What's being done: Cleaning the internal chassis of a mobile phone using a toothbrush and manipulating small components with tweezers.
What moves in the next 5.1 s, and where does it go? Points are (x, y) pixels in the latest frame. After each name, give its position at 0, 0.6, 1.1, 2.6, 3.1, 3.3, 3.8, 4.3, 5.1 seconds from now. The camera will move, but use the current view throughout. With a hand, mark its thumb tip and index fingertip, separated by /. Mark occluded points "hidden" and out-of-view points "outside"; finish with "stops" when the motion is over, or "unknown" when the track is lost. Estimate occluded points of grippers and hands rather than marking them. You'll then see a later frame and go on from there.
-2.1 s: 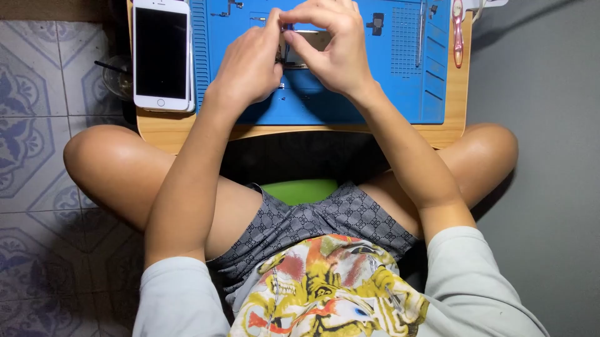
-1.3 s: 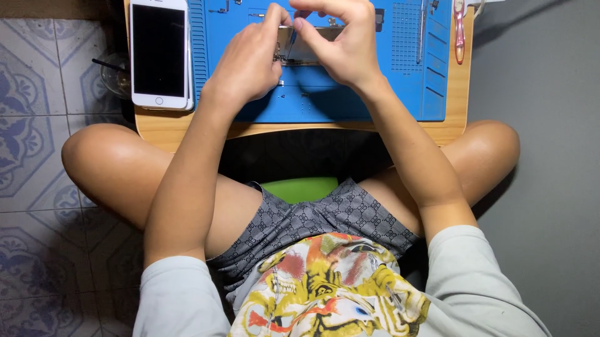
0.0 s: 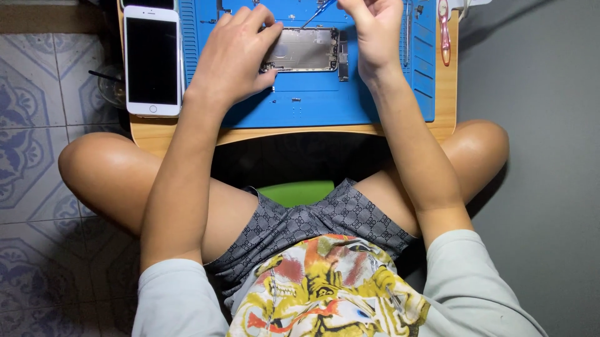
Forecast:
blue precision screwdriver: (322, 9) (369, 34) (345, 42) (349, 16) hidden hidden hidden hidden hidden
silver metal tweezers: (408, 38) (408, 38) (408, 38) (408, 38) (408, 38) (408, 38) (408, 38) (403, 34) outside
left hand: (267, 63)/(278, 26) (270, 70)/(262, 61) (307, 59)/(307, 46) (305, 47)/(303, 49) (310, 60)/(306, 63) (309, 61)/(303, 62) (305, 56)/(307, 57) (313, 59)/(312, 58) (315, 60)/(312, 60)
right hand: outside (390, 30)/(396, 14) (361, 42)/(367, 33) (360, 37)/(365, 32) outside outside outside (406, 20)/(412, 25) outside

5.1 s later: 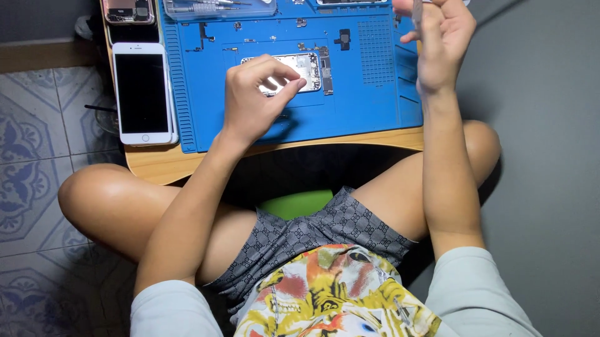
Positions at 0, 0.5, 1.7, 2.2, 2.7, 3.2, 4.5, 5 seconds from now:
silver metal tweezers: (417, 16) (425, 24) (413, 30) (418, 26) (409, 25) (411, 26) (367, 68) (366, 72)
left hand: (300, 81)/(297, 81) (300, 78)/(298, 80) (300, 80)/(299, 80) (300, 81)/(299, 81) (300, 82)/(301, 81) (300, 81)/(301, 79) (312, 93)/(311, 91) (313, 95)/(313, 90)
right hand: (424, 6)/(412, 5) (404, 23)/(405, 31) (396, 27)/(395, 34) (399, 21)/(400, 24) (391, 21)/(390, 26) (395, 21)/(395, 24) (346, 74)/(347, 70) (342, 78)/(344, 77)

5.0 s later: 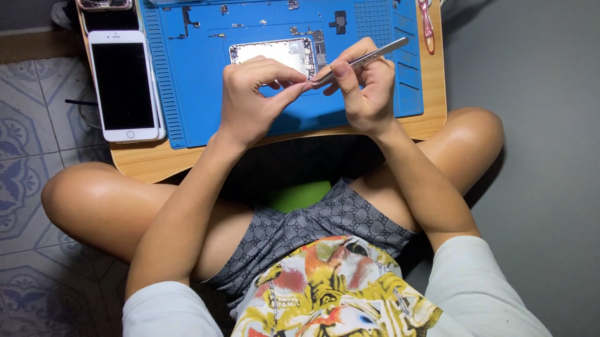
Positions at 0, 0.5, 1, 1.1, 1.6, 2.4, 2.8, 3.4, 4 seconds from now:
silver metal tweezers: (362, 60) (362, 60) (358, 60) (357, 59) (357, 58) (358, 59) (355, 60) (406, 12) (400, 12)
left hand: (305, 85)/(305, 80) (306, 88)/(306, 82) (306, 85)/(306, 81) (307, 85)/(307, 81) (306, 84)/(305, 80) (306, 84)/(306, 80) (305, 84)/(305, 81) (280, 71)/(279, 66) (267, 66)/(264, 61)
right hand: (335, 67)/(338, 65) (334, 66)/(336, 68) (329, 66)/(332, 69) (328, 66)/(331, 69) (332, 63)/(335, 66) (330, 66)/(333, 68) (329, 66)/(332, 69) (389, 5)/(388, 7) (382, 5)/(382, 11)

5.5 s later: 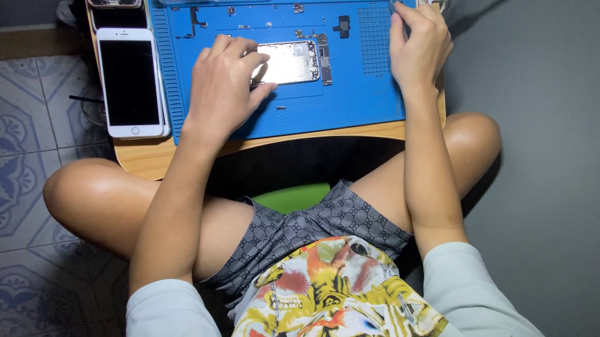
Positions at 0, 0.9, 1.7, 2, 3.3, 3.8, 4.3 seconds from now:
open metal phone chassis: (278, 63) (278, 63) (277, 63) (282, 63) (273, 62) (262, 66) (270, 65)
silver metal tweezers: (393, 19) (390, 33) stops
left hand: (268, 81)/(261, 59) (263, 79)/(258, 54) (258, 75)/(264, 25) (258, 74)/(265, 41) (240, 80)/(242, 49) (235, 81)/(239, 50) (236, 76)/(240, 54)
right hand: (397, 14)/(397, 3) (394, 27)/(393, 12) (383, 19)/(379, 11) (317, 60)/(316, 41) (311, 27)/(306, 17) unknown

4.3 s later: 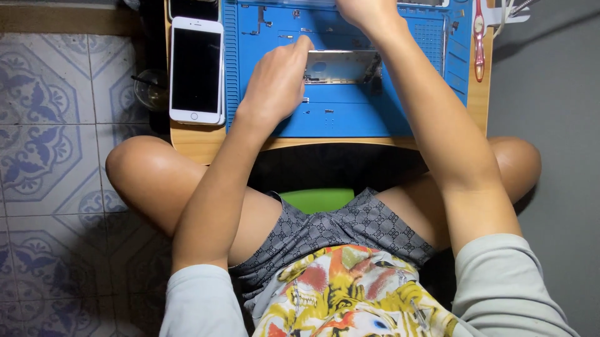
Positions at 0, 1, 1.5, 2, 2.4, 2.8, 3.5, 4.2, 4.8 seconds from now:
open metal phone chassis: (337, 67) (344, 62) (345, 62) (346, 62) (346, 61) (346, 60) (347, 61) (348, 60) (352, 60)
blue precision screwdriver: hidden (343, 62) (335, 55) (335, 54) (334, 52) (334, 51) (333, 48) (331, 44) (328, 49)
left hand: (293, 73)/(302, 53) (302, 77)/(309, 51) (304, 76)/(310, 50) (305, 75)/(311, 48) (305, 76)/(310, 48) (305, 75)/(310, 48) (303, 74)/(310, 51) (304, 70)/(314, 47) (305, 70)/(315, 48)
right hand: outside (340, 68)/(350, 48) (328, 63)/(343, 45) (327, 61)/(342, 42) (327, 60)/(342, 42) (328, 58)/(340, 40) (326, 58)/(338, 39) (325, 55)/(332, 38) (321, 59)/(327, 39)

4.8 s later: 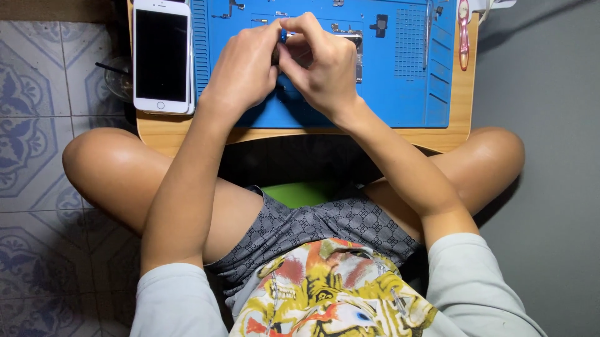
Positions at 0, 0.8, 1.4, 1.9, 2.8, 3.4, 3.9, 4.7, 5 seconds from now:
blue precision screwdriver: (283, 36) (281, 38) hidden hidden (284, 44) (286, 36) (287, 34) (290, 36) (296, 36)
left hand: (268, 61)/(277, 37) (268, 61)/(279, 39) (269, 63)/(287, 35) (267, 65)/(286, 34) (270, 64)/(280, 37) (268, 68)/(282, 28) (265, 66)/(283, 23) (270, 67)/(282, 19) (271, 68)/(279, 25)
right hand: (279, 48)/(280, 25) (277, 45)/(278, 27) (281, 28)/(285, 32) (278, 33)/(283, 36) (287, 40)/(278, 28) (287, 40)/(277, 22) (282, 39)/(279, 25) (288, 38)/(283, 21) (293, 35)/(293, 17)

